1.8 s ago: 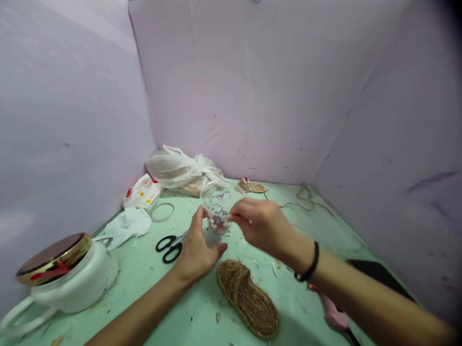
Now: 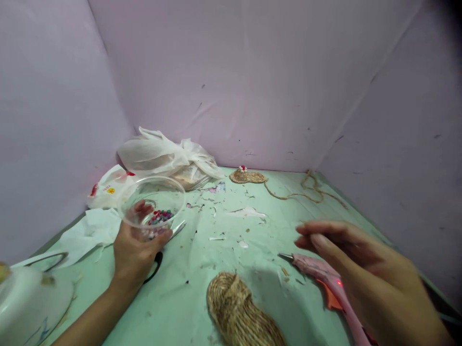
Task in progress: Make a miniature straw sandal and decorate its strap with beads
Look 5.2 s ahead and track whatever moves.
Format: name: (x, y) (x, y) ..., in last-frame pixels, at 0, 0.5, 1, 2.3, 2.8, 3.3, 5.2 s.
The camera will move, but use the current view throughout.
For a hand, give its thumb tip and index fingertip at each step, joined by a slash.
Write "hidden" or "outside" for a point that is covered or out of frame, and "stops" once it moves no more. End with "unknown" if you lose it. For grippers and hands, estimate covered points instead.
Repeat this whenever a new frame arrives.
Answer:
clear plastic cup of beads: (154, 211) (155, 217) (181, 242) (198, 240) (196, 233) (196, 232) (198, 230)
left hand: (173, 226)/(145, 202) (170, 232)/(146, 205) (182, 243)/(165, 211) (190, 251)/(183, 220) (188, 253)/(187, 218) (190, 247)/(185, 217) (189, 248)/(188, 215)

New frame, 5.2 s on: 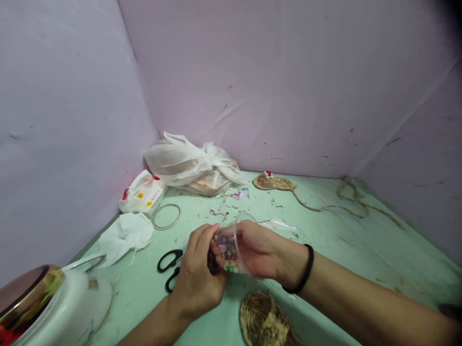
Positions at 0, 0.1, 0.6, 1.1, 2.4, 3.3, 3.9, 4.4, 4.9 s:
clear plastic cup of beads: (232, 249) (232, 248) (219, 244) (219, 245) (234, 249) (210, 219) stops
handful of small colored beads: (227, 247) (227, 245) (235, 230) (234, 236) hidden (276, 258) outside outside outside
left hand: (218, 262)/(218, 228) (218, 261)/(218, 227) (220, 257)/(212, 224) (220, 259)/(210, 226) (222, 273)/(225, 227) (213, 237)/(201, 220) outside outside outside
right hand: (219, 236)/(218, 237) (220, 235)/(219, 234) (229, 218)/(229, 215) (229, 224)/(222, 221) unknown

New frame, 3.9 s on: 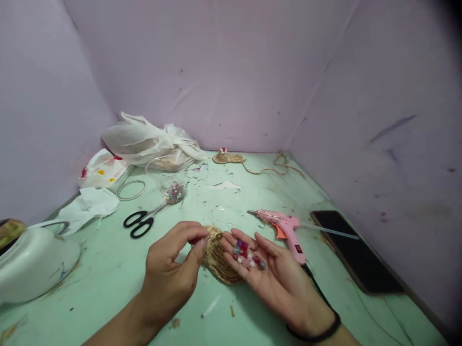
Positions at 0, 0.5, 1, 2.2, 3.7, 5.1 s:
handful of small colored beads: (247, 256) (249, 246) (238, 252) (231, 224) (232, 221) (234, 223)
left hand: (204, 239)/(213, 238) (230, 286)/(234, 297) (225, 239)/(239, 241) (189, 218)/(186, 221) (220, 215)/(227, 215) (223, 217)/(221, 216)
right hand: (249, 235)/(233, 231) (259, 227)/(239, 222) (243, 224)/(227, 226) (237, 205)/(220, 204) (242, 204)/(224, 201) (243, 202)/(225, 201)

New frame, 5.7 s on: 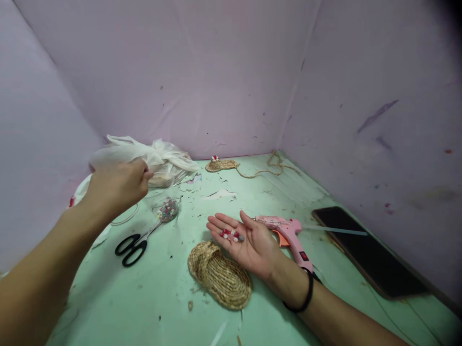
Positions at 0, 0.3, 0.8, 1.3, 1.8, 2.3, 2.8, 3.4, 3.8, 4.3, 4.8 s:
left hand: (152, 173)/(144, 175) (156, 181)/(149, 186) (207, 217)/(212, 216) (223, 231)/(233, 234) (229, 233)/(229, 241) (208, 196)/(209, 196) (135, 162)/(129, 164) (146, 178)/(142, 181) (142, 182)/(142, 186) (152, 183)/(148, 186) (224, 243)/(223, 250)
right hand: (237, 213)/(217, 216) (236, 213)/(217, 215) (239, 210)/(216, 212) (238, 210)/(223, 210) (239, 212)/(230, 213) (240, 210)/(218, 210) (238, 211)/(216, 213) stops

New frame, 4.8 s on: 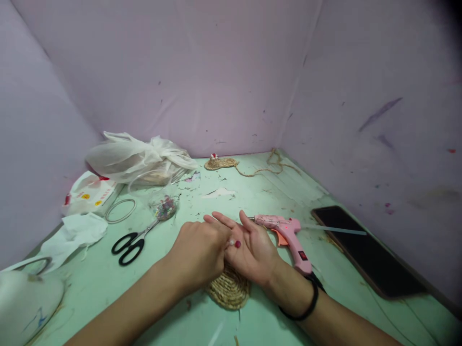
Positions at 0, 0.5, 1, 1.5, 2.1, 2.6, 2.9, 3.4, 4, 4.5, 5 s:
handful of small colored beads: (233, 242) (231, 238) (228, 237) (237, 245) (235, 227) hidden hidden hidden hidden hidden hidden
left hand: (222, 242)/(221, 249) (219, 228)/(222, 231) (136, 161)/(132, 170) (228, 249)/(230, 255) (207, 216)/(206, 221) (217, 224)/(208, 232) (206, 207)/(227, 212) (211, 227)/(219, 217) (180, 225)/(174, 248) (175, 223)/(175, 243) (174, 224)/(176, 243)
right hand: (236, 212)/(213, 213) (236, 210)/(217, 210) (236, 211)/(214, 212) (237, 211)/(213, 213) (241, 209)/(228, 204) (218, 225)/(216, 224) (232, 212)/(231, 216) (231, 212)/(228, 216) (135, 180)/(141, 181) (189, 195)/(188, 204) (178, 174)/(181, 182)

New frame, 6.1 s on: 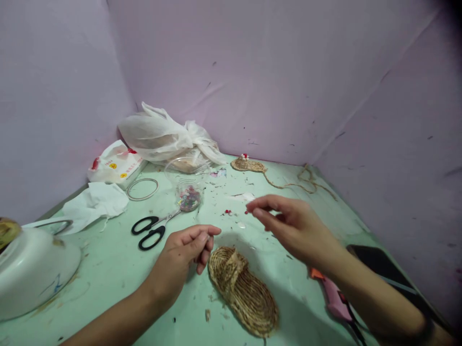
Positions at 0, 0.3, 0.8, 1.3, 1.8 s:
left hand: (214, 234)/(220, 235) (250, 295)/(245, 257) (258, 324)/(248, 318) (248, 335)/outside (234, 337)/outside
right hand: (254, 211)/(245, 213) (252, 323)/(247, 317) (264, 344)/outside outside outside

